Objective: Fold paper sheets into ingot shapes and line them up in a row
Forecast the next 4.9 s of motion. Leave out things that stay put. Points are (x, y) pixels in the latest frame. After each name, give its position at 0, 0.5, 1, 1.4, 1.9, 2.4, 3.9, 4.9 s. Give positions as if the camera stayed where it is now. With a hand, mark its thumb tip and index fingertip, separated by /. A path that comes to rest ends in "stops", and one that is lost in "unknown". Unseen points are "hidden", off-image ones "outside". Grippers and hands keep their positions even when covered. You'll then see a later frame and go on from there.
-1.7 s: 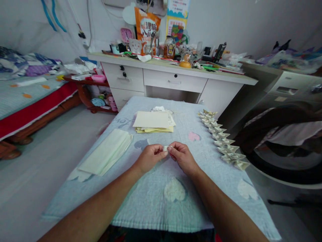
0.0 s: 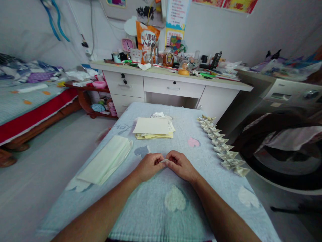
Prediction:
left hand: (168, 163)/(162, 167) (167, 165)/(161, 168) (168, 164)/(164, 169) (167, 163)/(162, 169) (168, 163)/(163, 169) (165, 161)/(163, 166) (165, 160)/(163, 161) (163, 162)/(163, 154)

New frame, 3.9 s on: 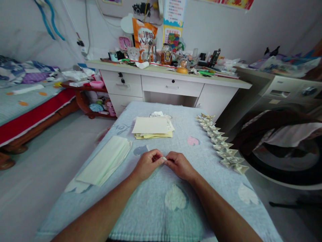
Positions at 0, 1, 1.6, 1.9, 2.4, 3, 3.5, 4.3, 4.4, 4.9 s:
small folded paper ingot: (165, 159) (163, 158) (164, 157) (163, 154) (164, 158) (163, 156) (164, 154) (163, 151) (163, 151) (165, 153)
left hand: (165, 159)/(163, 160) (163, 161)/(162, 154) (160, 159)/(163, 157) (159, 155)/(165, 151) (161, 156)/(164, 157) (159, 154)/(160, 156) (160, 151)/(160, 153) (157, 148)/(154, 149) (157, 149)/(155, 150) (160, 151)/(159, 152)
right hand: (163, 162)/(164, 165) (165, 160)/(164, 162) (168, 161)/(164, 155) (168, 157)/(163, 154) (168, 157)/(163, 156) (169, 158)/(168, 159) (170, 155)/(168, 156) (172, 149)/(173, 152) (173, 149)/(172, 149) (167, 155)/(167, 155)

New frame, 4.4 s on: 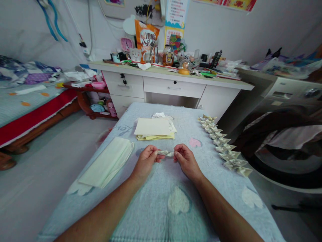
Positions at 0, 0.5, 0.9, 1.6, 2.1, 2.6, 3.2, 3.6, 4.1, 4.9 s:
small folded paper ingot: (166, 153) (167, 155) (168, 158) (167, 159) (168, 160) (167, 161) (166, 160) (167, 159) (163, 154) (165, 157)
left hand: (160, 150)/(157, 151) (163, 153)/(161, 154) (167, 159)/(167, 159) (167, 160)/(166, 162) (166, 159)/(166, 162) (165, 157)/(163, 163) (165, 155)/(164, 160) (166, 158)/(167, 152) (167, 159)/(164, 151) (167, 158)/(170, 155)
right hand: (175, 151)/(175, 151) (170, 157)/(170, 157) (169, 159)/(170, 161) (169, 160)/(169, 163) (169, 160)/(171, 164) (170, 157)/(169, 161) (170, 157)/(171, 157) (170, 157)/(173, 159) (167, 161)/(168, 160) (167, 163)/(166, 161)

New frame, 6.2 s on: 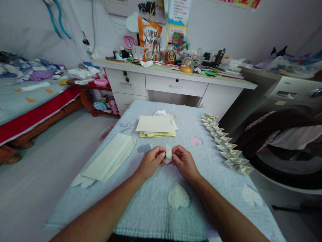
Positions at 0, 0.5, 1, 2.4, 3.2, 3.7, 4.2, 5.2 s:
small folded paper ingot: (169, 154) (168, 154) (168, 156) (169, 159) (166, 153) (167, 157) (166, 155) (190, 154)
left hand: (167, 154)/(168, 155) (167, 156)/(164, 156) (169, 159)/(169, 151) (165, 157)/(170, 156) (164, 150)/(164, 150) (163, 153)/(163, 149) (157, 157)/(164, 154) (158, 159)/(163, 144)
right hand: (171, 156)/(172, 156) (169, 156)/(168, 157) (169, 160)/(168, 159) (168, 167)/(169, 162) (170, 158)/(174, 154) (177, 155)/(174, 149) (176, 159)/(174, 158) (200, 153)/(196, 156)

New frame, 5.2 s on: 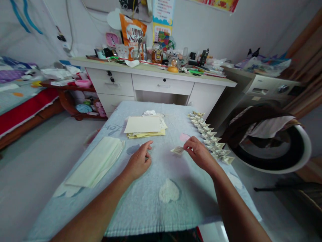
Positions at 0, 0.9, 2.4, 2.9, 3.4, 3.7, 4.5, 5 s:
small folded paper ingot: (178, 151) (225, 168) (232, 168) stops
left hand: (148, 158)/(152, 143) (150, 158)/(153, 145) (150, 159)/(153, 146) (151, 159)/(154, 148) (148, 156)/(152, 150) (145, 151)/(148, 147) (141, 147)/(143, 140) (140, 146)/(141, 139)
right hand: (188, 149)/(184, 152) (236, 169)/(231, 169) (235, 173)/(233, 174) (226, 177)/(225, 178) (176, 171)/(175, 166) (162, 145)/(162, 144) (159, 128)/(157, 128) (163, 123)/(160, 123)

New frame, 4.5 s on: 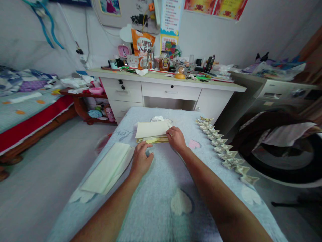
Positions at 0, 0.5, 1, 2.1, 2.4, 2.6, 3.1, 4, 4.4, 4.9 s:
cream paper sheet with writing: (153, 129) (155, 128) (156, 126) (156, 128) (157, 127) (156, 128) (154, 128) (168, 159) stops
left hand: (151, 153)/(153, 147) (150, 153)/(151, 145) (156, 152)/(152, 140) (150, 153)/(143, 138) (150, 153)/(145, 137) (150, 153)/(146, 137) (151, 154)/(148, 140) (159, 166)/(163, 163) (159, 168)/(167, 164) (161, 163)/(159, 145)
right hand: (168, 134)/(166, 135) (172, 129)/(169, 129) (174, 129)/(171, 127) (151, 138)/(151, 140) (151, 139)/(151, 140) (152, 136)/(151, 137) (155, 132)/(155, 134) (181, 166)/(171, 158) (182, 165)/(172, 162) (180, 163)/(180, 160)

